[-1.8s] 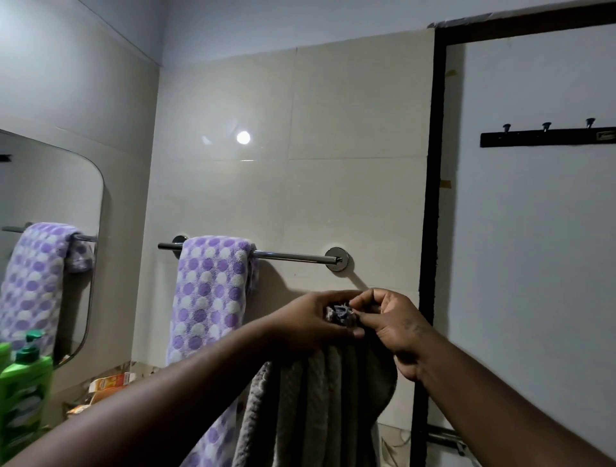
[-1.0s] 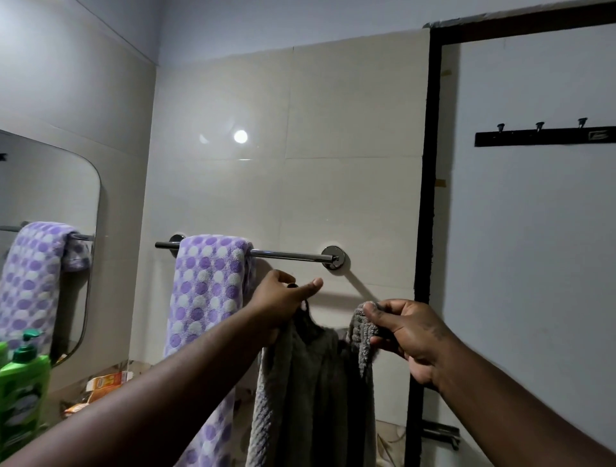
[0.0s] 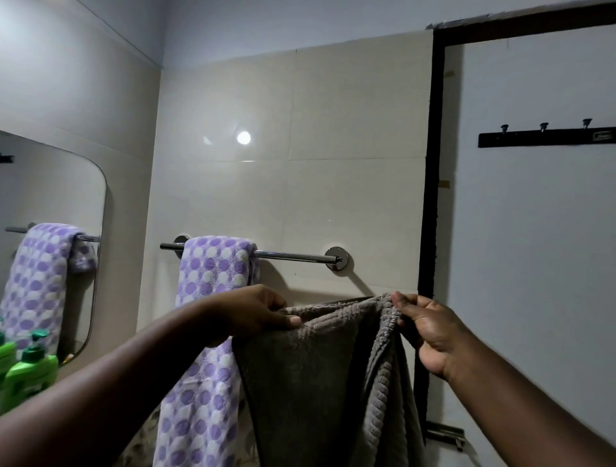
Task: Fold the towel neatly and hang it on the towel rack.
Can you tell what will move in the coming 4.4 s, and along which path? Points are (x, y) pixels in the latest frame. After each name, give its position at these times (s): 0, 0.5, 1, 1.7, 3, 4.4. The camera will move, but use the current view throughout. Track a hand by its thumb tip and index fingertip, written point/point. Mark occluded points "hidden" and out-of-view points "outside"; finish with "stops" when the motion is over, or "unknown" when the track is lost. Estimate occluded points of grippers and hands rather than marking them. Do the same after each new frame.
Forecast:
grey ribbed towel: (332, 385) (345, 396) (338, 409) (345, 405) (371, 378) (340, 387)
left hand: (304, 320)/(284, 333) (328, 314)/(337, 320) (338, 343)/(348, 342) (337, 340)/(354, 338) (351, 337)/(355, 356) (317, 345)/(317, 344)
right hand: (389, 297)/(394, 299) (350, 302)/(363, 308) (335, 330)/(336, 329) (350, 334)/(336, 320) (366, 266)/(354, 280) (341, 288)/(327, 297)

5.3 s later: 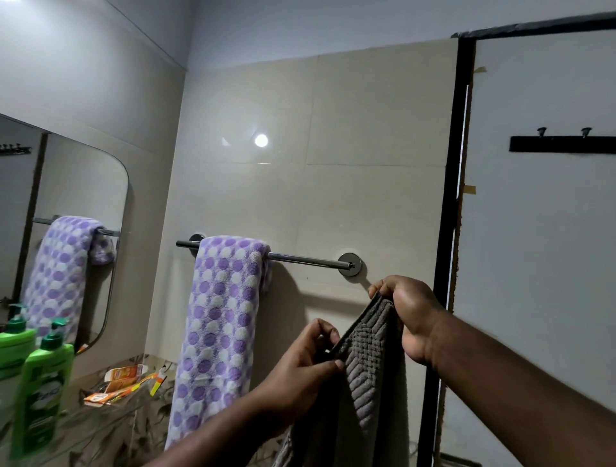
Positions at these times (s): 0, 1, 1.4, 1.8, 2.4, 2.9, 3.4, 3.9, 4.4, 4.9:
grey ribbed towel: (361, 395) (377, 400) (375, 397) (362, 405) (381, 401) (365, 408) (386, 398) (390, 395) (395, 393) (398, 391)
left hand: (344, 366)/(337, 343) (337, 390)/(340, 392) (343, 353)/(333, 341) (353, 344)/(344, 328) (335, 382)/(331, 369) (352, 336)/(351, 335) (360, 356)/(349, 344) (363, 329)/(361, 325) (361, 402)/(345, 378) (313, 419)/(315, 396)
right hand: (381, 299)/(372, 300) (391, 302)/(386, 306) (389, 293)/(394, 308) (357, 318)/(369, 329) (369, 318)/(362, 319) (365, 342)/(354, 337) (373, 297)/(369, 307) (369, 293)/(362, 299) (396, 286)/(391, 294) (408, 279)/(404, 288)

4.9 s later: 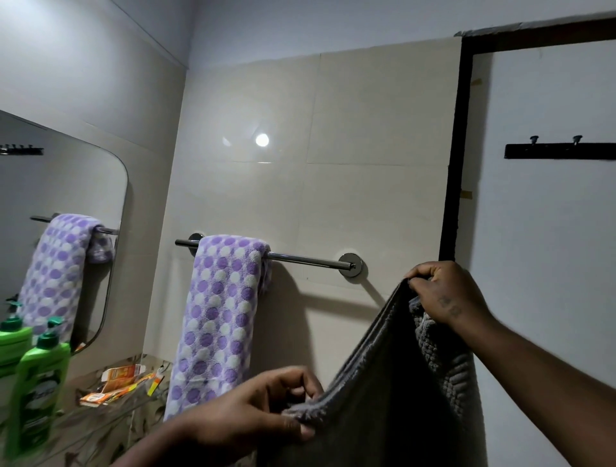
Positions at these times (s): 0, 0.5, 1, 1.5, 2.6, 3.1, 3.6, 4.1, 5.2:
grey ribbed towel: (399, 395) (412, 392) (429, 408) (401, 397) (347, 408) (344, 402) (357, 419) (358, 422) (386, 386)
left hand: (311, 423)/(314, 399) (263, 431)/(270, 464) (236, 385)/(248, 381) (395, 311)/(375, 295) (332, 360)/(313, 342) (262, 378)/(248, 375) (282, 378)/(258, 386) (375, 326)/(379, 338) (338, 407)/(336, 360)
right hand: (410, 280)/(406, 289) (428, 273)/(420, 278) (448, 291)/(439, 295) (388, 286)/(376, 290) (376, 325)/(366, 323) (402, 304)/(396, 313) (402, 345)/(407, 329) (356, 303)/(365, 320) (404, 275)/(394, 259)

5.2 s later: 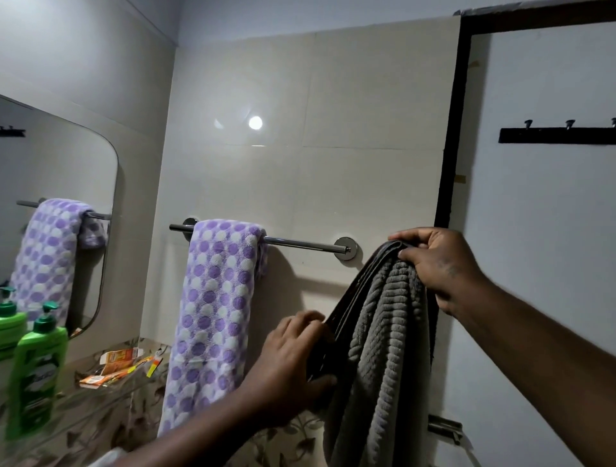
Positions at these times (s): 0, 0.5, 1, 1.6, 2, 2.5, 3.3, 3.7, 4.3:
grey ribbed towel: (380, 361) (338, 365) (315, 360) (352, 357) (332, 333) (292, 299) (300, 321) (296, 329) (273, 346)
left hand: (334, 381)/(332, 338) (261, 299)/(249, 299) (282, 249)/(291, 262) (346, 267)/(312, 220) (323, 253)/(312, 232) (297, 212)/(298, 202) (300, 229)/(300, 230) (296, 223)/(293, 232) (170, 278)/(173, 278)
right hand: (399, 256)/(389, 241) (436, 282)/(424, 265) (412, 288)/(402, 280) (381, 270)/(379, 245) (380, 240)/(386, 218) (338, 199)/(340, 189) (282, 207)/(300, 226) (284, 206)/(297, 229) (189, 255)/(184, 274)

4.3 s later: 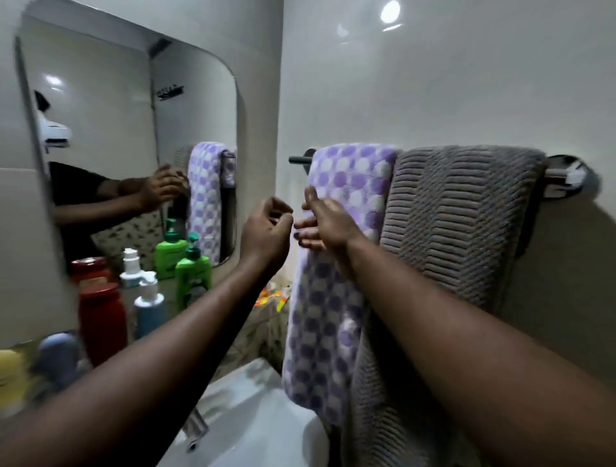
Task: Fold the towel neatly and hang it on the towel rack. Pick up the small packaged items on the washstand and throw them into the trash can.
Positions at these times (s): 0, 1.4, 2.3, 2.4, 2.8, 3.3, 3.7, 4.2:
long orange and clear package: hidden (258, 296) (224, 366) (207, 378) outside outside outside outside
orange, yellow and silver sachet: (271, 299) (275, 294) (261, 353) (249, 364) (112, 441) outside outside outside
left hand: (288, 216)/(291, 216) (248, 296)/(256, 303) (226, 369)/(219, 369) (210, 383)/(201, 382) outside outside outside outside
right hand: (307, 188)/(304, 212) (278, 291)/(267, 299) (245, 373)/(242, 364) (230, 387)/(227, 378) outside outside outside outside

